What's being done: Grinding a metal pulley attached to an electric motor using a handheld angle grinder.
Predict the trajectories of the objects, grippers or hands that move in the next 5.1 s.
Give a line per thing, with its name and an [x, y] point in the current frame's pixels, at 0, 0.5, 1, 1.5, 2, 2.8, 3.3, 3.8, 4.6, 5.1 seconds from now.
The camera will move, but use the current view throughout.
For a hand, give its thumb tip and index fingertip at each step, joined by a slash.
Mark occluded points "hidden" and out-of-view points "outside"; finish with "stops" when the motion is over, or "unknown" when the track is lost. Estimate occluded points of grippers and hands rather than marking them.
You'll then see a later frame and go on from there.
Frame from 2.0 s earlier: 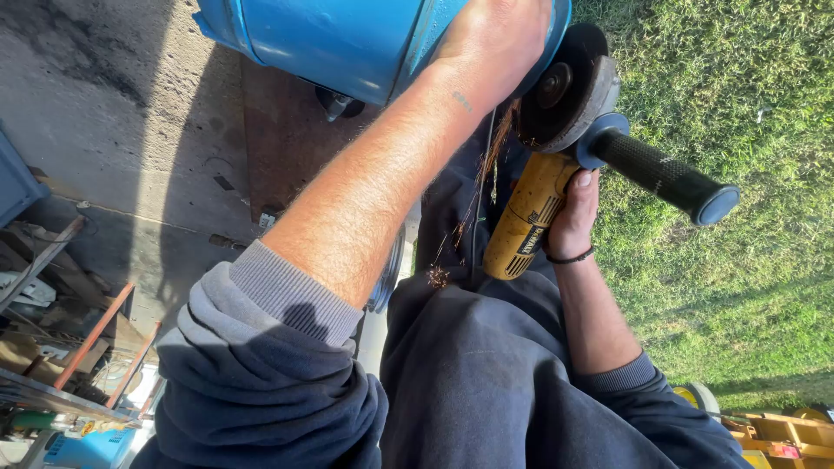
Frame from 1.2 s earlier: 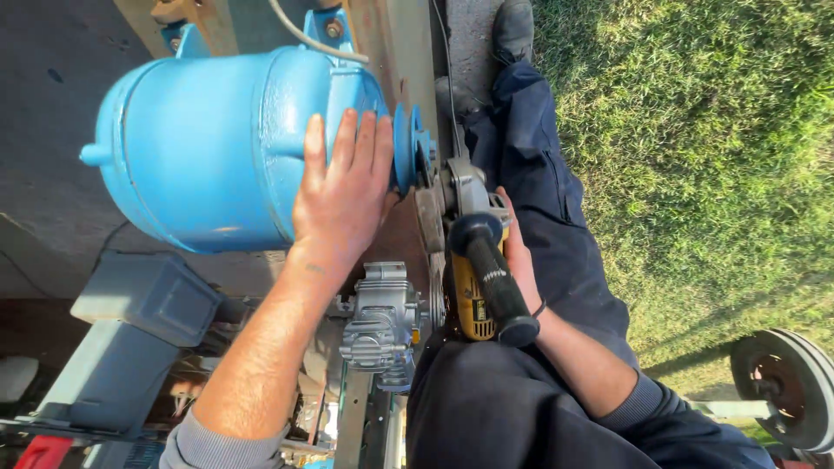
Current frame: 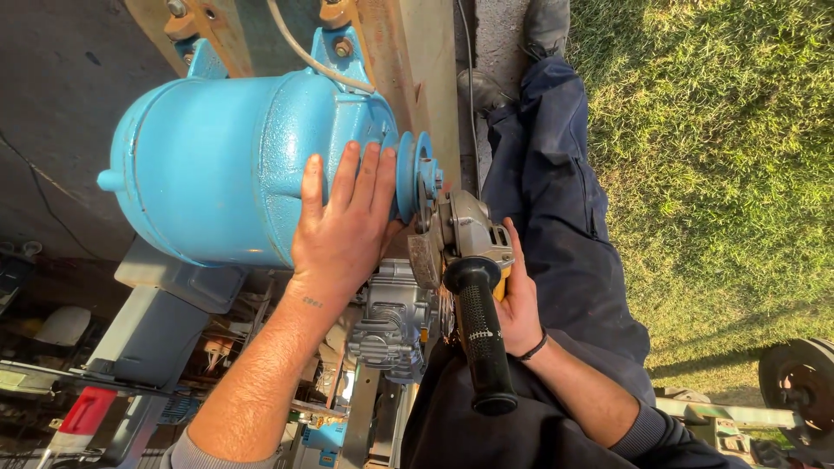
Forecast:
yellow angle grinder with black side handle: [470, 261] [472, 267] [472, 262] [472, 259] [471, 258] [472, 259] [472, 265] [493, 254] stops
left hand: [387, 206]/[382, 150] [390, 207]/[384, 150] [382, 198]/[383, 151] [381, 198]/[381, 149] [380, 199]/[380, 150] [382, 201]/[379, 150] [375, 206]/[374, 162] [372, 211]/[360, 167] [365, 201]/[340, 169] [368, 201]/[347, 162]
right hand: [466, 283]/[511, 218] [467, 294]/[512, 227] [464, 290]/[514, 221] [465, 285]/[512, 219] [465, 285]/[510, 218] [465, 284]/[510, 216] [470, 292]/[509, 222] [515, 280]/[493, 256] [508, 283]/[503, 238] [510, 279]/[515, 274]

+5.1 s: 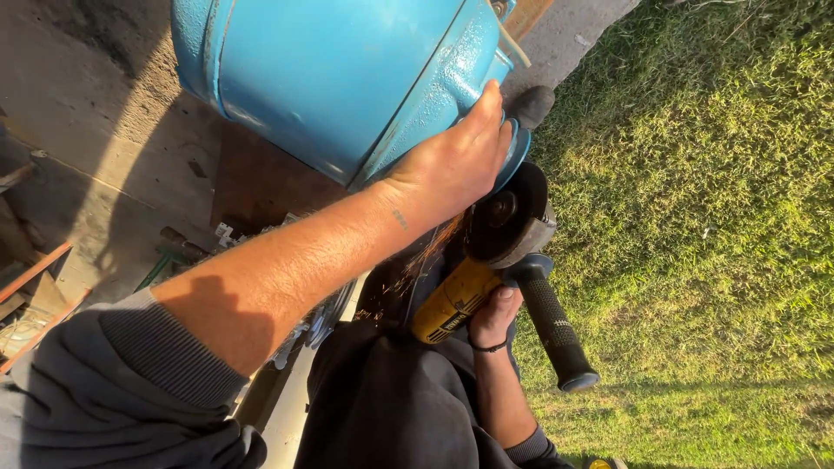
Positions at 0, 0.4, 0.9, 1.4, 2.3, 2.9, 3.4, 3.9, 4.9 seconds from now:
yellow angle grinder with black side handle: [490, 263] [484, 263] [554, 309] [572, 310] [562, 305] [554, 307] stops
left hand: [484, 160]/[504, 115] [478, 159]/[504, 116] [485, 151]/[511, 118] [465, 186]/[472, 159] outside outside outside outside unknown
right hand: [508, 294]/[489, 293] [504, 294]/[486, 286] [588, 352]/[573, 282] [588, 353]/[555, 296] [577, 342]/[543, 289] [574, 342]/[537, 292] [572, 343]/[535, 292] [574, 341]/[536, 291] [580, 335]/[539, 286]

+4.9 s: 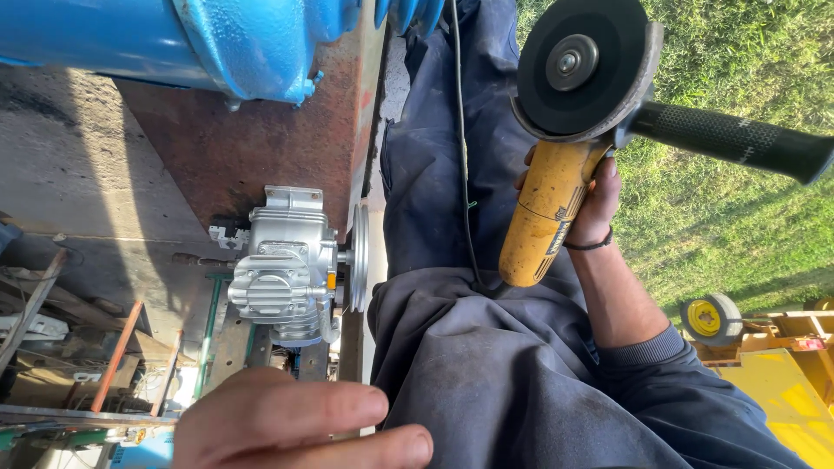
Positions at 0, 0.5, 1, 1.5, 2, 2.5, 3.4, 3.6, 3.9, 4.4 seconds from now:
yellow angle grinder with black side handle: [573, 142] [576, 154] [574, 162] [567, 157] [580, 175] [541, 169] [524, 148] [515, 146] [511, 141] [508, 138]
right hand: [621, 164]/[549, 137] [632, 175]/[551, 144] [625, 185]/[550, 146] [603, 204]/[566, 128] [616, 210]/[591, 149] [590, 200]/[557, 119] [574, 165]/[512, 123] [564, 164]/[505, 131] [557, 161]/[506, 120] [558, 159]/[511, 114]

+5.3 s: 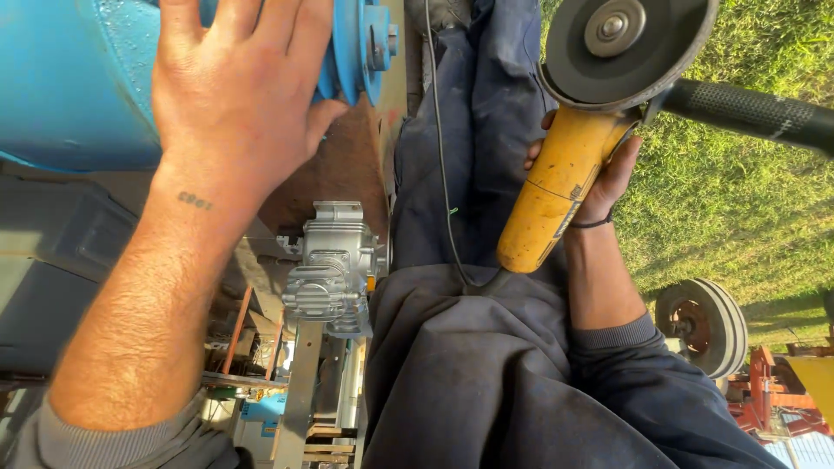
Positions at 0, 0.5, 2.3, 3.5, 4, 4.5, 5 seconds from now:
yellow angle grinder with black side handle: [593, 115] [586, 123] [547, 185] [509, 162] [502, 158] [492, 153] [481, 151]
left hand: [317, 114]/[296, 3] [295, 449]/[335, 396] outside [526, 282]/[457, 191] [349, 78]/outside [357, 81]/outside [357, 78]/outside
right hand: [643, 148]/[567, 113] [643, 156]/[566, 116] [588, 222]/[530, 152] [564, 191]/[506, 135] [552, 177]/[505, 119] [537, 170]/[495, 115] [523, 173]/[487, 115]

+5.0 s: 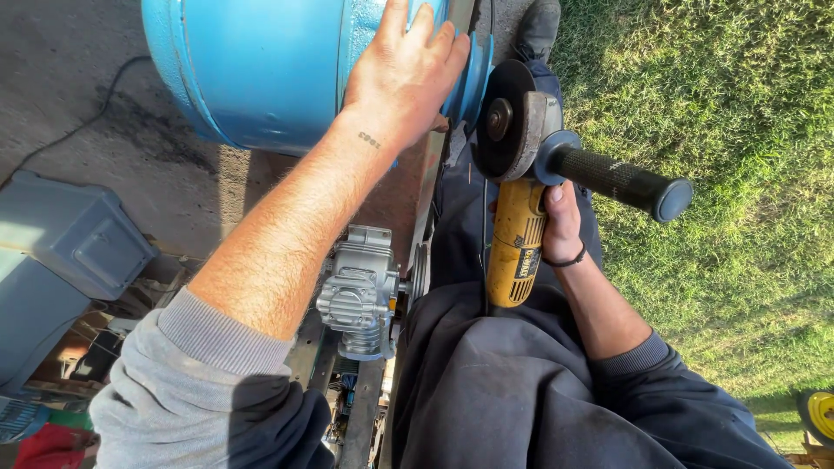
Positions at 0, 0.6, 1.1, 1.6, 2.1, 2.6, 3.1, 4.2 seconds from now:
yellow angle grinder with black side handle: [524, 180] [514, 180] [519, 181] [504, 172] [507, 173] [505, 174] [504, 173] [506, 192]
left hand: [433, 122]/[453, 35] [432, 117]/[458, 29] [426, 81]/[472, 28] [434, 121]/[468, 35] [439, 122]/[470, 43] [440, 120]/[470, 40] [443, 120]/[472, 42] [432, 132]/[462, 43]
right hand: [559, 192]/[526, 157] [543, 195]/[513, 169] [524, 192]/[556, 130] [507, 188]/[539, 136] [508, 200]/[542, 145] [507, 197]/[535, 147] [506, 198]/[536, 147] [505, 195]/[540, 141]

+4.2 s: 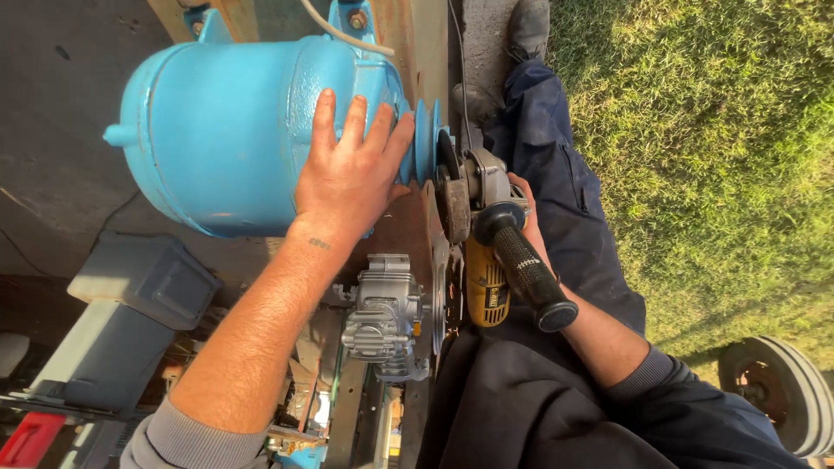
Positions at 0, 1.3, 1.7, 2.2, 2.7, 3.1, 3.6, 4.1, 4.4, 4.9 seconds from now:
yellow angle grinder with black side handle: [485, 232] [495, 207] [491, 206] [483, 210] [485, 207] [488, 207] stops
left hand: [397, 193]/[404, 114] [386, 142]/[379, 130] [382, 142]/[380, 127] [382, 144]/[376, 123] [377, 142]/[373, 122] [376, 137]/[373, 124] [382, 139]/[379, 118] stops
right hand: [481, 239]/[516, 173] [520, 232]/[514, 189] [516, 227]/[509, 187] [505, 232]/[492, 195] [507, 229]/[500, 190] [510, 226]/[505, 183] [511, 226]/[508, 184] [515, 224]/[513, 178] [512, 225]/[508, 180] [513, 225]/[504, 182]

